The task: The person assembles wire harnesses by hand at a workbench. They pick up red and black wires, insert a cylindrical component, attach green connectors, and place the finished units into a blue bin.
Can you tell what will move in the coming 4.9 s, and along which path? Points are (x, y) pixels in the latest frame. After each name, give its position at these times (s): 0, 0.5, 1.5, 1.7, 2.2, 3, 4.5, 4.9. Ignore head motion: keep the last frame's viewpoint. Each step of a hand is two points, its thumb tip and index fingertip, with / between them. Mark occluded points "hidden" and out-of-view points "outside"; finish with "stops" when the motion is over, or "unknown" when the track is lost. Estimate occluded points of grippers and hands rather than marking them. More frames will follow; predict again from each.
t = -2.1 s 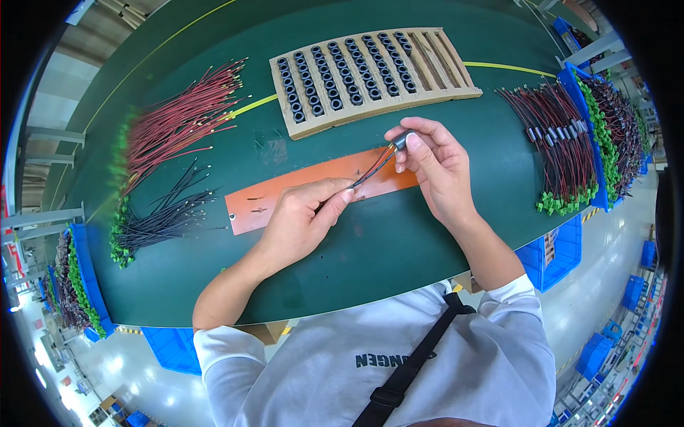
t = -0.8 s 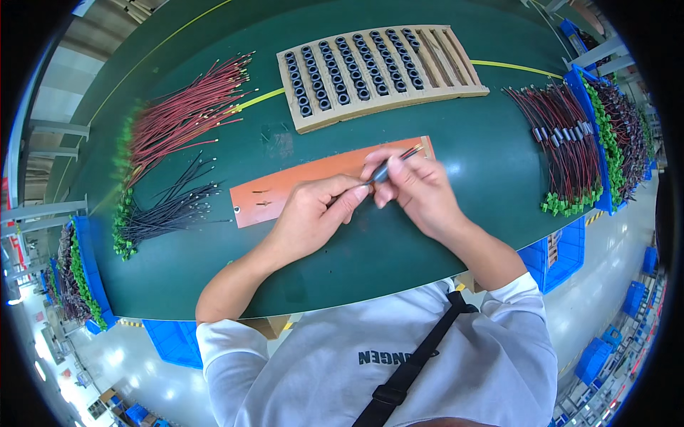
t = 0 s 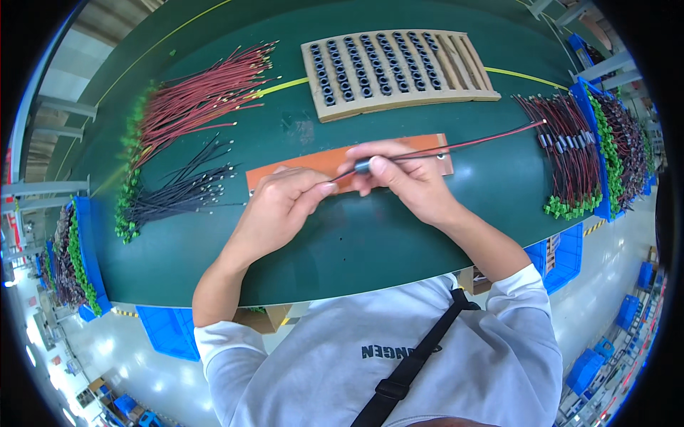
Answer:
dark cylindrical ferrite core: (363, 165) (338, 157) (336, 161) (335, 161) (336, 160) (333, 165) (336, 181) (333, 177)
red and black wire pair with green connectors: (411, 155) (362, 152) (360, 154) (360, 154) (359, 152) (359, 152) (297, 154) (299, 129)
left hand: (329, 194)/(331, 184) (264, 183)/(269, 165) (276, 193)/(272, 179) (276, 196)/(271, 182) (285, 192)/(278, 173) (285, 190)/(281, 167) (221, 173)/(222, 158) (297, 191)/(295, 194)
right hand: (379, 157)/(352, 150) (348, 146)/(325, 146) (346, 151)/(327, 151) (346, 151)/(327, 151) (343, 151)/(329, 151) (324, 174)/(317, 169) (329, 166)/(331, 162) (328, 159)/(328, 164)

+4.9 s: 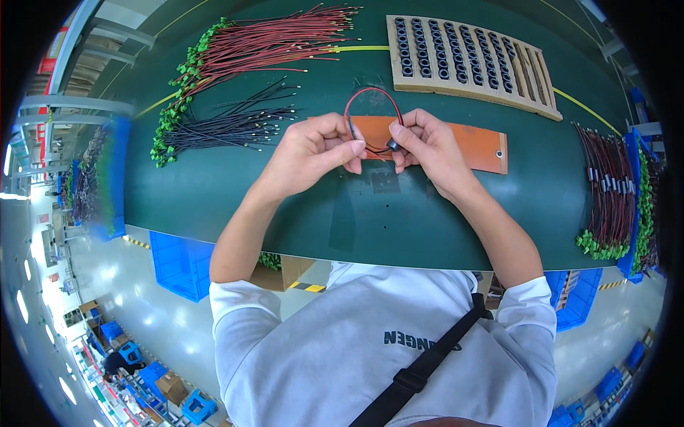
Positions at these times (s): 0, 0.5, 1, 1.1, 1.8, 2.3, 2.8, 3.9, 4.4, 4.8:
red and black wire pair with green connectors: (372, 89) (362, 122) (365, 120) (355, 117) (376, 85) (381, 89) (384, 102) (384, 142) (445, 139) (442, 144)
left hand: (357, 147)/(354, 149) (292, 121)/(306, 91) (308, 116)/(318, 90) (283, 106)/(290, 82) (351, 138)/(348, 135) (365, 144)/(363, 142) (372, 158)/(372, 153) (394, 150)/(400, 125) (432, 142)/(433, 149) (430, 147)/(432, 151)
right hand: (393, 124)/(391, 130) (382, 141)/(378, 140) (384, 142)/(386, 142) (385, 142)/(387, 143) (397, 127)/(393, 138) (398, 125)/(394, 137) (394, 128)/(391, 129) (441, 124)/(439, 122) (476, 135)/(472, 122) (461, 134)/(454, 133)

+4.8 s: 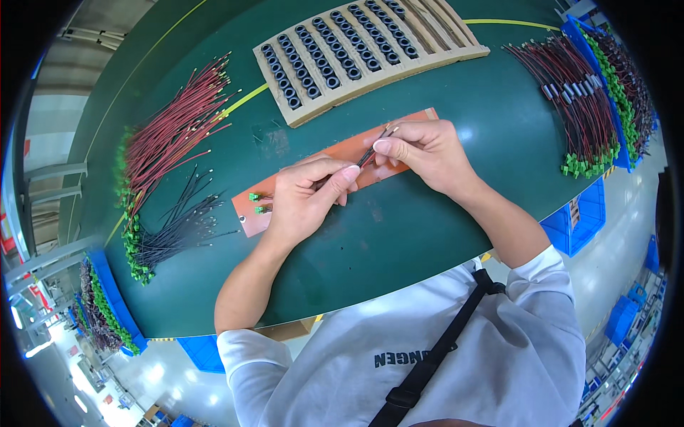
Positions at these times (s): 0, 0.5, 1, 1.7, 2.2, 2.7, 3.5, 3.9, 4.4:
dark cylindrical ferrite core: hidden hidden (323, 179) (328, 179) (328, 180) (331, 176) (355, 161) (362, 159) hidden
red and black wire pair with green connectors: (363, 161) (364, 162) (340, 168) (342, 171) (342, 170) (344, 170) (365, 158) (376, 153) (409, 141)
left hand: (352, 171)/(358, 171) (353, 173)/(358, 177) (300, 150)/(314, 146) (315, 193)/(315, 183) (316, 196)/(315, 184) (326, 185)/(321, 174) (351, 168)/(342, 144) (381, 140)/(384, 124) (400, 143)/(400, 149)
right hand: (377, 141)/(372, 142) (377, 141)/(371, 154) (385, 134)/(402, 146) (385, 138)/(399, 144) (384, 141)/(400, 144) (378, 149)/(393, 151) (410, 134)/(425, 140) (417, 130)/(432, 139) (414, 131)/(427, 139)

